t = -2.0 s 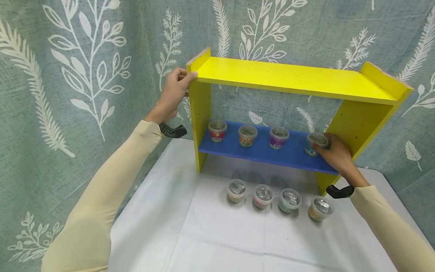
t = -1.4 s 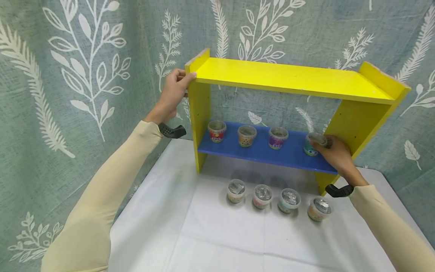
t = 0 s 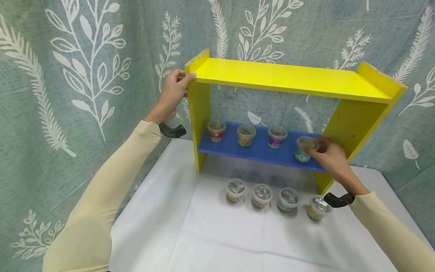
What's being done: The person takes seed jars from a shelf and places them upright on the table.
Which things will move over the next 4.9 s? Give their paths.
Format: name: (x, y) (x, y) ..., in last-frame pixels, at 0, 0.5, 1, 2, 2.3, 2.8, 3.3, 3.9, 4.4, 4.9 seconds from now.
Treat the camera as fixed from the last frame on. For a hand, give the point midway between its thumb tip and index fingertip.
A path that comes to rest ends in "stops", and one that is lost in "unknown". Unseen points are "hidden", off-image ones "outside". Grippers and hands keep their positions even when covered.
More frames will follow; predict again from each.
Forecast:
seed jar with light blue label: (305, 149) (297, 150) (290, 151) (270, 151) (264, 151) (253, 154) (240, 157) (225, 161) (219, 168) (217, 171)
right hand: (299, 143) (292, 143) (284, 146) (264, 145) (257, 146) (245, 149) (233, 152) (218, 158) (213, 165) (210, 168)

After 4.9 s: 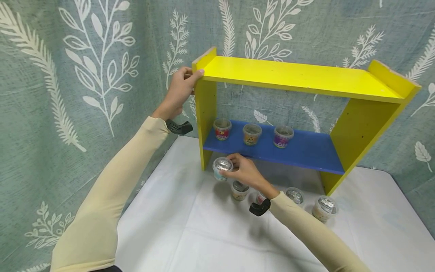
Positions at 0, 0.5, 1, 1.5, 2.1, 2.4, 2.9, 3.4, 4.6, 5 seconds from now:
seed jar with light blue label: (222, 169) (221, 173) (221, 175) (221, 178) stops
right hand: (215, 166) (213, 170) (214, 172) (214, 174) (214, 176) (216, 173) (230, 165) (257, 145) (279, 129) (279, 127)

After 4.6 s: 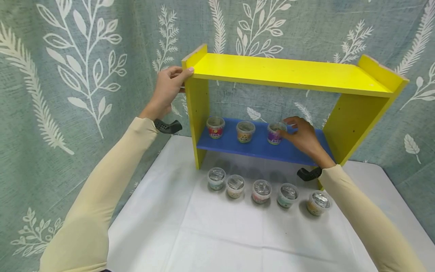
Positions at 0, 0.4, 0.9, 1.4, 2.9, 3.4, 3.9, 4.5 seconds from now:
seed jar with purple label: (275, 134) (275, 134) (276, 133) (276, 133) (292, 145) (294, 151) (297, 158) (302, 168)
right hand: (272, 126) (271, 125) (270, 125) (269, 127) (285, 140) (287, 146) (291, 153) (297, 164)

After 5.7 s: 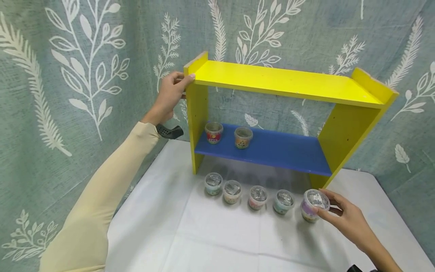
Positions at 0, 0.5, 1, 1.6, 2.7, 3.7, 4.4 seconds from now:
seed jar with purple label: (315, 203) (313, 212) (309, 217) (306, 221) (304, 222) stops
right hand: (307, 198) (305, 207) (301, 213) (297, 217) (296, 219) (285, 180) (259, 155)

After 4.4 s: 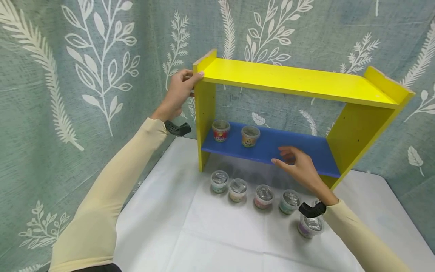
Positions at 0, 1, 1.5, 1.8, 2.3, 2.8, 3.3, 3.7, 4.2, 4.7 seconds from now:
seed jar with orange label: (250, 137) (250, 136) (251, 136) (251, 136) (252, 137) (258, 140) (267, 148) (274, 155) (280, 164) (285, 172)
right hand: (266, 154) (247, 134) (243, 131) (244, 131) (246, 132) (251, 134) (259, 143) (266, 151) (273, 159) (278, 168)

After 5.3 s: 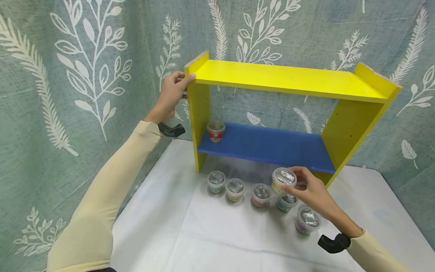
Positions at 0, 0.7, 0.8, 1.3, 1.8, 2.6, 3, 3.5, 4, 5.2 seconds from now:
seed jar with orange label: (283, 181) (289, 197) (289, 198) (287, 205) (285, 211) (283, 215) stops
right hand: (277, 178) (282, 192) (281, 194) (279, 202) (277, 207) (274, 212) (274, 213) (275, 212) (268, 196) (234, 154)

